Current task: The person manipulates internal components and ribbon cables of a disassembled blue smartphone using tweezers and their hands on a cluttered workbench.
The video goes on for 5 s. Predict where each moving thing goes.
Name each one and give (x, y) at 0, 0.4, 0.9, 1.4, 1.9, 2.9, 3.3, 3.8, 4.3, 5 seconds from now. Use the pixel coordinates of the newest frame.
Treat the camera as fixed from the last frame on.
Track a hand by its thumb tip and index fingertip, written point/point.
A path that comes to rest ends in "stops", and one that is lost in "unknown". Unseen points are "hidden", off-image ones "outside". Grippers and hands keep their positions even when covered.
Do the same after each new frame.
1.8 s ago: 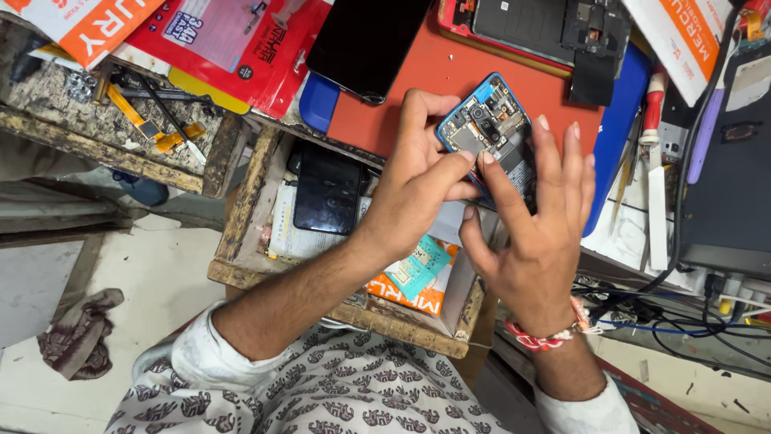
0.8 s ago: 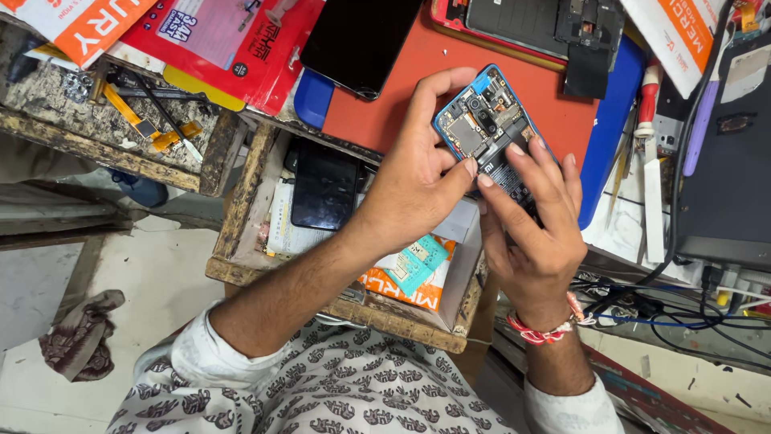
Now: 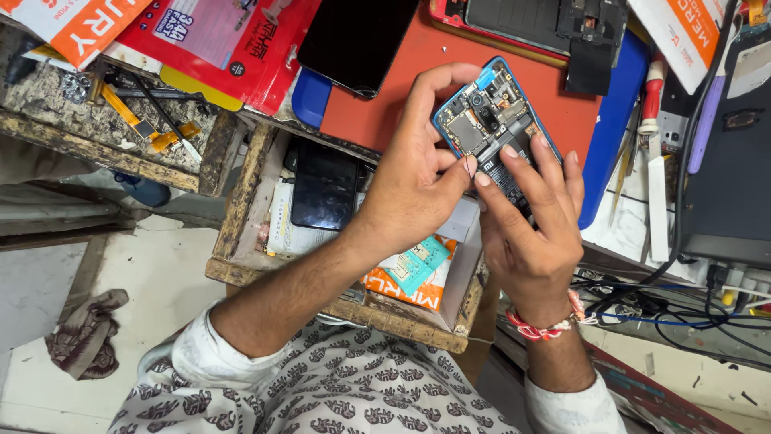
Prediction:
left hand: (471, 162)/(473, 72) (467, 167)/(477, 56) (466, 167)/(461, 44) (472, 167)/(465, 47) (467, 166)/(468, 49) (468, 169)/(459, 49) (469, 168)/(458, 47) (469, 169)/(459, 47) (474, 167)/(463, 43) (475, 165)/(454, 52)
right hand: (488, 198)/(477, 177) (495, 194)/(482, 171) (492, 192)/(480, 172) (478, 200)/(494, 175) (470, 179)/(479, 168) (493, 162)/(504, 145) (483, 161)/(493, 146) (483, 160)/(490, 145) (485, 163)/(490, 149) (484, 162)/(490, 153)

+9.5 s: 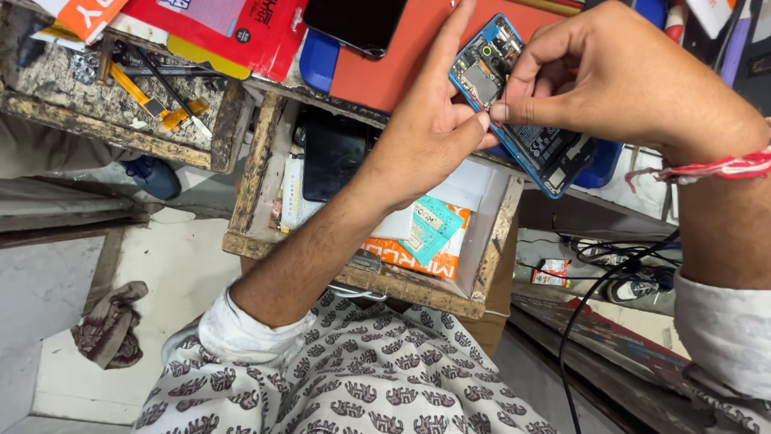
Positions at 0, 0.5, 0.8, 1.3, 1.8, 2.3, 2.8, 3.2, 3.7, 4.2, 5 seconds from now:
opened blue smartphone: (524, 105) (526, 105) (527, 107) (525, 108) (524, 109) (525, 109) (526, 107) (526, 106) (527, 103) (537, 106) (553, 112)
left hand: (486, 124)/(463, 1) (493, 124)/outside (494, 130)/(467, 7) (500, 127)/(466, 5) (501, 127)/(468, 8) (501, 130)/(471, 8) (503, 131)/(471, 7) (501, 130)/(471, 5) (489, 118)/(476, 10) (495, 123)/(478, 22) (481, 150)/(471, 63)
right hand: (508, 112)/(513, 107) (516, 118)/(517, 109) (515, 125)/(515, 114) (514, 126)/(516, 115) (515, 126)/(521, 115) (520, 127)/(519, 113) (515, 132)/(519, 118) (517, 125)/(521, 118) (514, 125)/(524, 115) (536, 146)/(563, 102) (551, 163)/(581, 88)

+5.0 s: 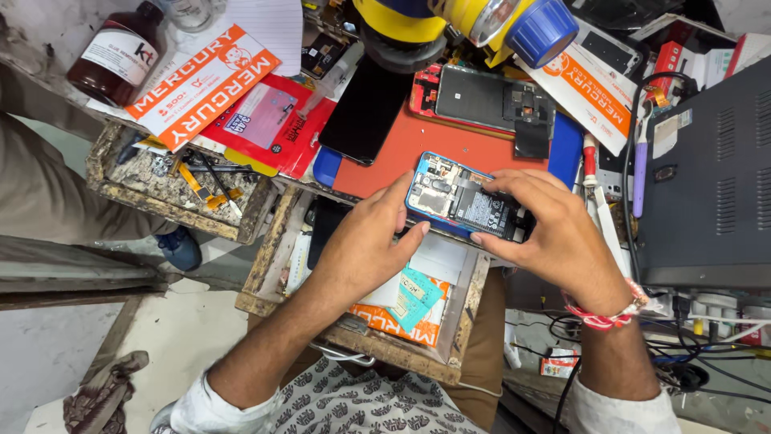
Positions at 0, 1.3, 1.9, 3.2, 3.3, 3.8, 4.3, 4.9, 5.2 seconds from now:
opened blue smartphone: (475, 203) (454, 189) (451, 188) (450, 186) (450, 186) (448, 186) (450, 186) stops
left hand: (427, 229)/(416, 170) (431, 216)/(420, 162) stops
right hand: (479, 239)/(490, 187) (434, 226)/(435, 162) (434, 224)/(433, 164) (435, 221)/(432, 162) (434, 223)/(430, 163) (437, 226)/(430, 160) (432, 221)/(430, 164) (437, 227)/(433, 164) (442, 233)/(447, 161)

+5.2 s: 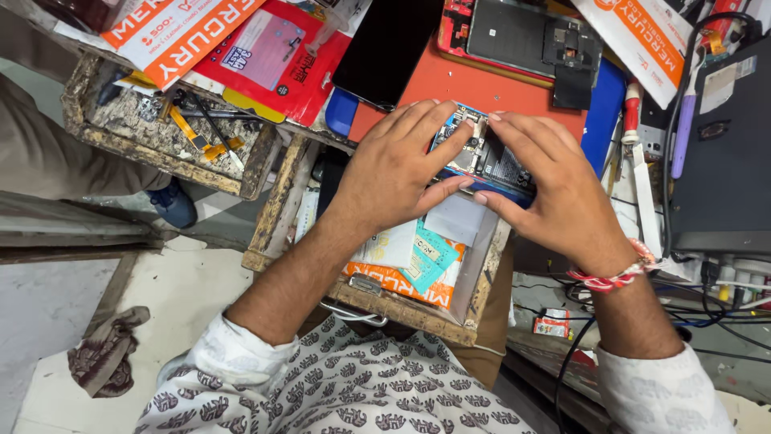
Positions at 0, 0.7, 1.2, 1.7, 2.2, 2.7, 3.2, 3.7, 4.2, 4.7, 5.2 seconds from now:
opened blue smartphone: (496, 154) (498, 151) (491, 145) (492, 143) (488, 146) (487, 147) (499, 145) (510, 150) (514, 152) stops
left hand: (468, 183)/(466, 124) (461, 183)/(463, 94) (457, 179)/(443, 98) (451, 179)/(425, 126) (450, 177)/(423, 129) (447, 176)/(427, 126) (447, 176)/(439, 137) (445, 176)/(446, 138) (443, 174)/(443, 142) (449, 173)/(448, 139) (448, 175)/(450, 142)
right hand: (478, 202)/(493, 120) (474, 198)/(479, 147) (461, 203)/(464, 149) (450, 196)/(442, 129) (454, 190)/(440, 135) (457, 187)/(441, 136) (468, 190)/(474, 126) (476, 189)/(480, 142) stops

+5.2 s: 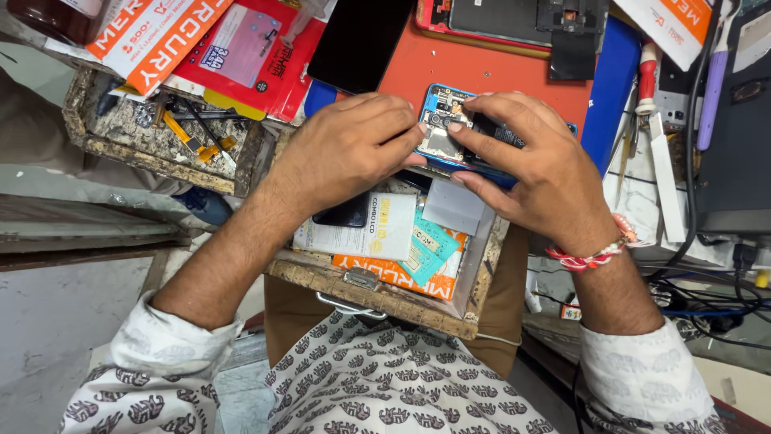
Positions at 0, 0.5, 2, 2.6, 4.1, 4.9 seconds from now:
opened blue smartphone: (494, 136) (486, 138) (482, 142) (496, 146) (477, 154) (475, 135)
metal tweezers: hidden hidden hidden hidden (653, 130) (594, 63)
left hand: (419, 168)/(417, 131) (416, 164)/(418, 130) (426, 175)/(440, 147) (443, 186)/(448, 130) (443, 194)/(462, 75) (446, 182)/(454, 57)
right hand: (457, 179)/(455, 129) (460, 178)/(464, 113) (462, 178)/(465, 118) (577, 147)/(593, 117) (670, 144)/(633, 144) (558, 75)/(582, 65)

